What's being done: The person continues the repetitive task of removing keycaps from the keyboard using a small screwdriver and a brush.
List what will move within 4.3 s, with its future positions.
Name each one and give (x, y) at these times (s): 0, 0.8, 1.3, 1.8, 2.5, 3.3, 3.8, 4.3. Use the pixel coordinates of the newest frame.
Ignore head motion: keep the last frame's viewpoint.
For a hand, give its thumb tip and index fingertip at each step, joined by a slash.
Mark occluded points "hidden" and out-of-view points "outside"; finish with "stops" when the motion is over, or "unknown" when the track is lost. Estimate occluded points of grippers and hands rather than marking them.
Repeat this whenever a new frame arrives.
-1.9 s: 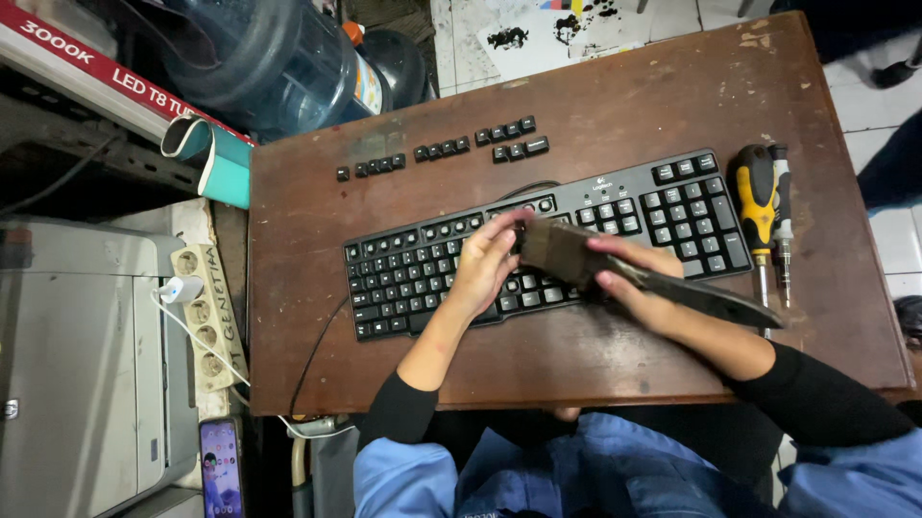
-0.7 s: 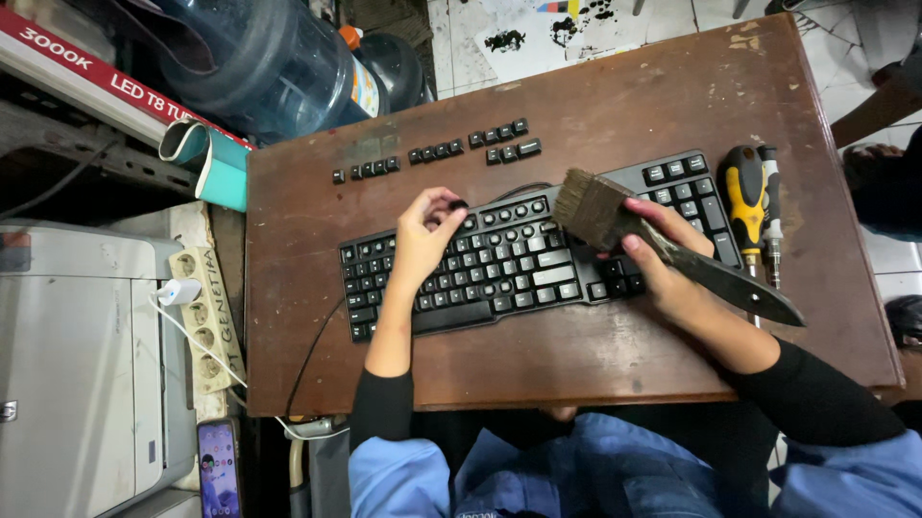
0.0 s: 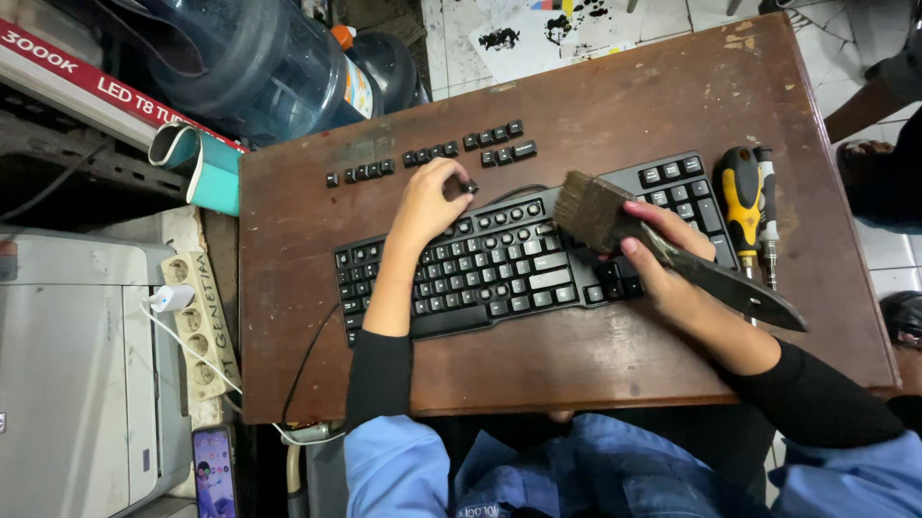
small black keycap: (470, 187) (468, 180) (468, 177) (467, 167) stops
left hand: (471, 202)/(464, 183) (470, 195)/(467, 169) (467, 195)/(467, 167) (470, 189)/(467, 162) (471, 185)/(467, 171) (472, 178)/(469, 163) (475, 179)/(473, 158) (452, 209)/(451, 195)

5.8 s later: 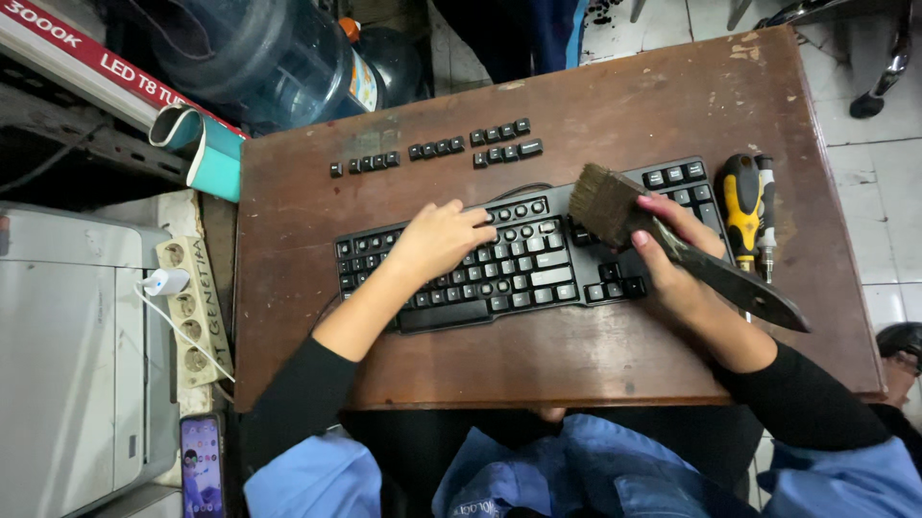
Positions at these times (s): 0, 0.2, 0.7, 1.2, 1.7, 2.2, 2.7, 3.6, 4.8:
wide paintbrush with dark handle: (673, 246) (674, 246) (675, 245) (673, 244) (672, 244) (666, 244) (633, 283) (608, 325) (653, 248)
small black keycap: hidden hidden hidden hidden (511, 262) (511, 261) (514, 246) hidden (421, 204)
left hand: (468, 241)/(484, 236) (463, 246)/(484, 238) (467, 247)/(481, 234) (472, 252)/(499, 234) (475, 253)/(487, 233) (522, 270)/(522, 252) (521, 256)/(525, 231) (496, 250)/(527, 281) (434, 204)/(440, 199)
right hand: (638, 232)/(643, 204) (639, 233)/(645, 203) (637, 231)/(642, 201) (636, 230)/(641, 201) (637, 229)/(643, 201) (628, 232)/(631, 203) (596, 281)/(586, 255) (581, 323)/(569, 295) (619, 235)/(621, 208)

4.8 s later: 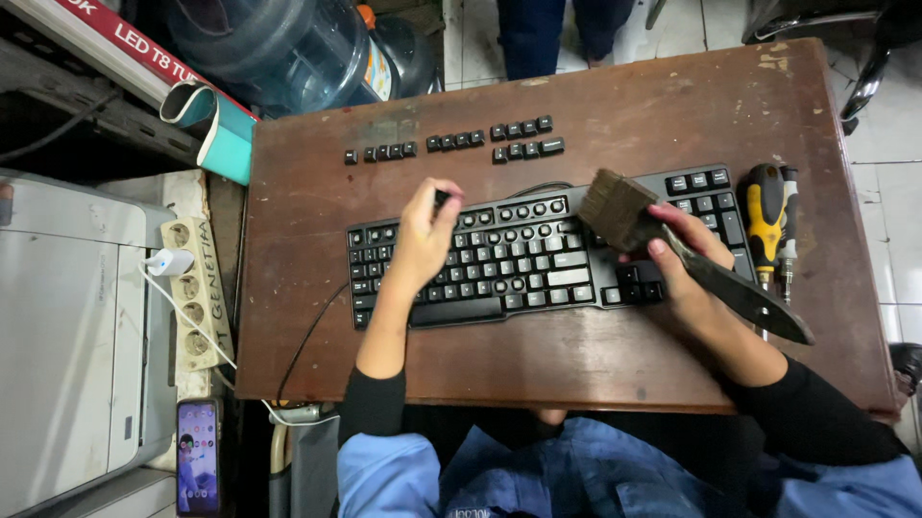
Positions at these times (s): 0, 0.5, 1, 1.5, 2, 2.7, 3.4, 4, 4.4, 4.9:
wide paintbrush with dark handle: (680, 255) (678, 256) (679, 256) (671, 257) (759, 238) (812, 197) (812, 205) stops
small black keycap: (442, 197) (453, 209) (466, 218) (466, 220) (466, 223) (476, 171) (472, 160) (475, 156) stops
left hand: (456, 198)/(461, 193) (467, 214)/(460, 208) (475, 228)/(475, 208) (473, 235)/(476, 206) (474, 227)/(475, 217) (474, 169)/(477, 165) (475, 164)/(473, 153) (479, 166)/(473, 152) (480, 168)/(474, 149) (485, 169)/(482, 145)
right hand: (645, 240)/(649, 213) (638, 239)/(641, 212) (638, 240)/(639, 212) (643, 244)/(642, 219) (747, 225)/(734, 195) (802, 179)/(801, 151) (800, 183)/(791, 158) (794, 185)/(786, 161) stops

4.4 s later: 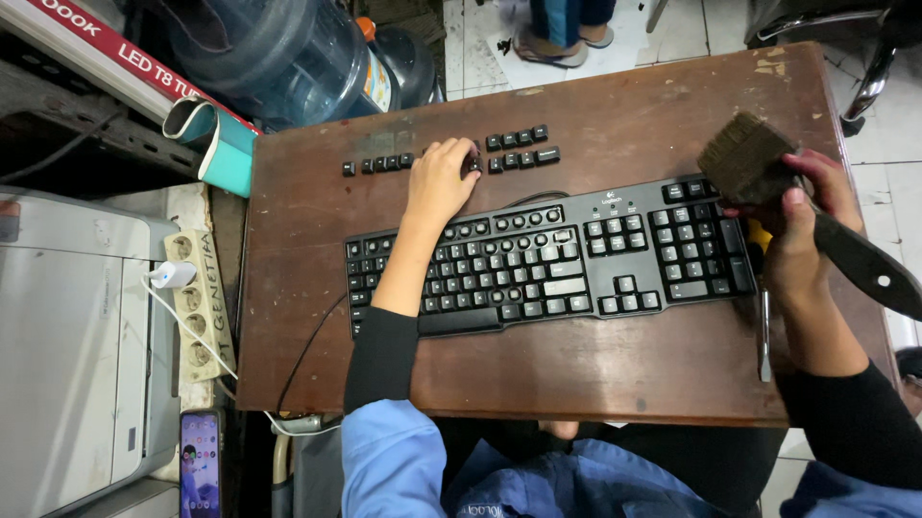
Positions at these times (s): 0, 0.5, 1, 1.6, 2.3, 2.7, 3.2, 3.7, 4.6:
wide paintbrush with dark handle: (807, 211) (807, 216) (809, 217) (812, 217) (814, 216) (807, 220) (792, 220) (785, 221) (784, 221)
left hand: (477, 177)/(471, 158) (482, 177)/(478, 154) (483, 180)/(482, 142) (480, 179)/(481, 144) (480, 174)/(481, 139) (477, 255)/(477, 227) (472, 257)/(469, 243) (470, 254)/(464, 243) (457, 249)/(480, 249)
right hand: (796, 190)/(784, 166) (790, 192)/(779, 168) (796, 193)/(781, 169) (795, 195)/(785, 168) (801, 195)/(790, 166) (795, 198)/(784, 168) (778, 200)/(771, 174) (768, 199)/(760, 175) (767, 202)/(759, 176)

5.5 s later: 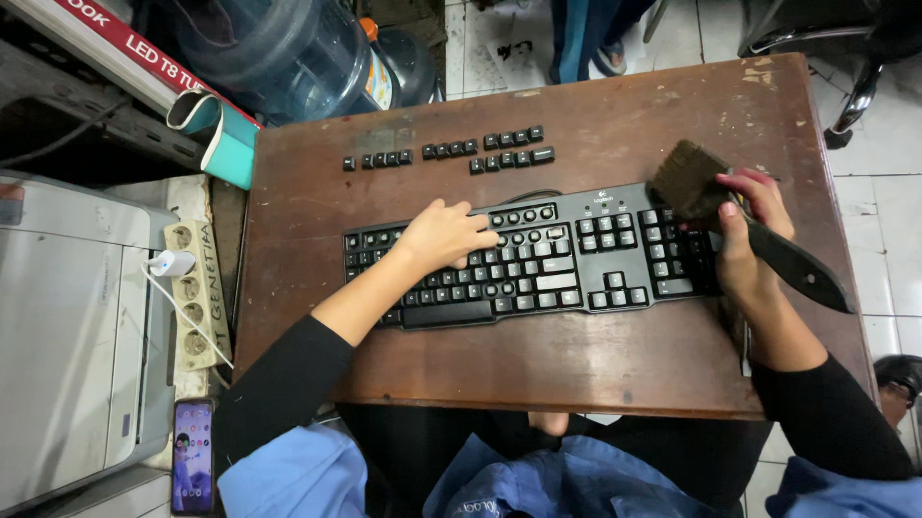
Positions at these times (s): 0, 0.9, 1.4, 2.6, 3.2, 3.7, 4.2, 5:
wide paintbrush with dark handle: (743, 222) (700, 244) (598, 162) (607, 175) (591, 201) (625, 173) (603, 210) (694, 181)
left hand: (462, 257)/(483, 240) (481, 217)/(481, 215) (493, 210)/(482, 201) (492, 224)/(494, 202) (500, 231)/(495, 206) (501, 227)/(505, 205) (486, 209)/(494, 200) (482, 210)/(481, 191)
right hand: (730, 202)/(721, 180) (670, 228)/(667, 200) (574, 155)/(572, 142) (571, 167)/(574, 152) (543, 209)/(538, 190) (574, 179)/(573, 162) (551, 206)/(549, 186) (653, 169)/(662, 139)

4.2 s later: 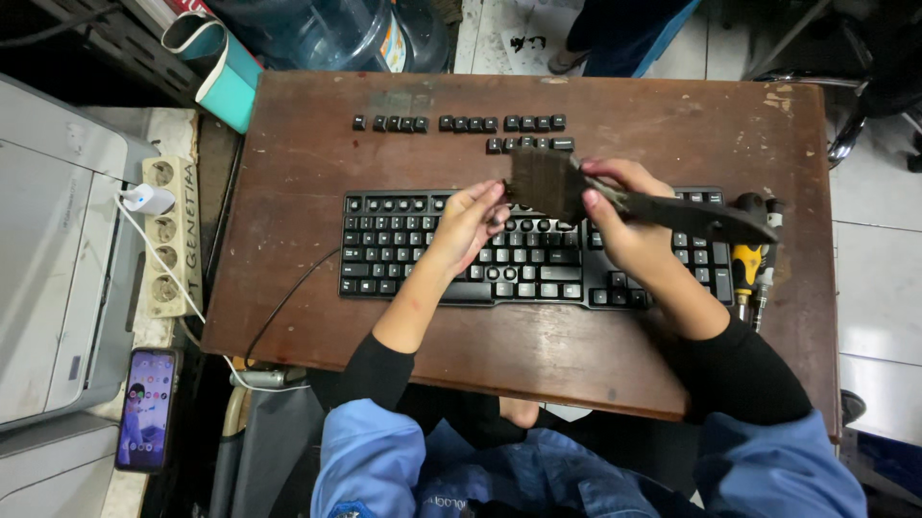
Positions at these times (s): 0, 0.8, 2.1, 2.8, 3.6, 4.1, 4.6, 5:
wide paintbrush with dark handle: (628, 204) (735, 184) (772, 217) (773, 213) (769, 214) (762, 211) (750, 215) (746, 214)
small black keycap: (507, 190) (496, 174) (458, 166) (464, 157) (475, 146) stops
left hand: (499, 191)/(508, 183) (496, 190)/(498, 170) (452, 146)/(459, 139) (463, 163)/(465, 143) (476, 154)/(474, 138) (465, 218)/(474, 192) (455, 229)/(457, 215) (455, 232)/(453, 217)
right hand: (576, 193)/(576, 172) (697, 166)/(709, 137) (741, 206)/(756, 172) (745, 203)/(762, 170) (741, 206)/(756, 174) (731, 200)/(744, 169) (717, 200)/(726, 169) (710, 197)/(718, 163)

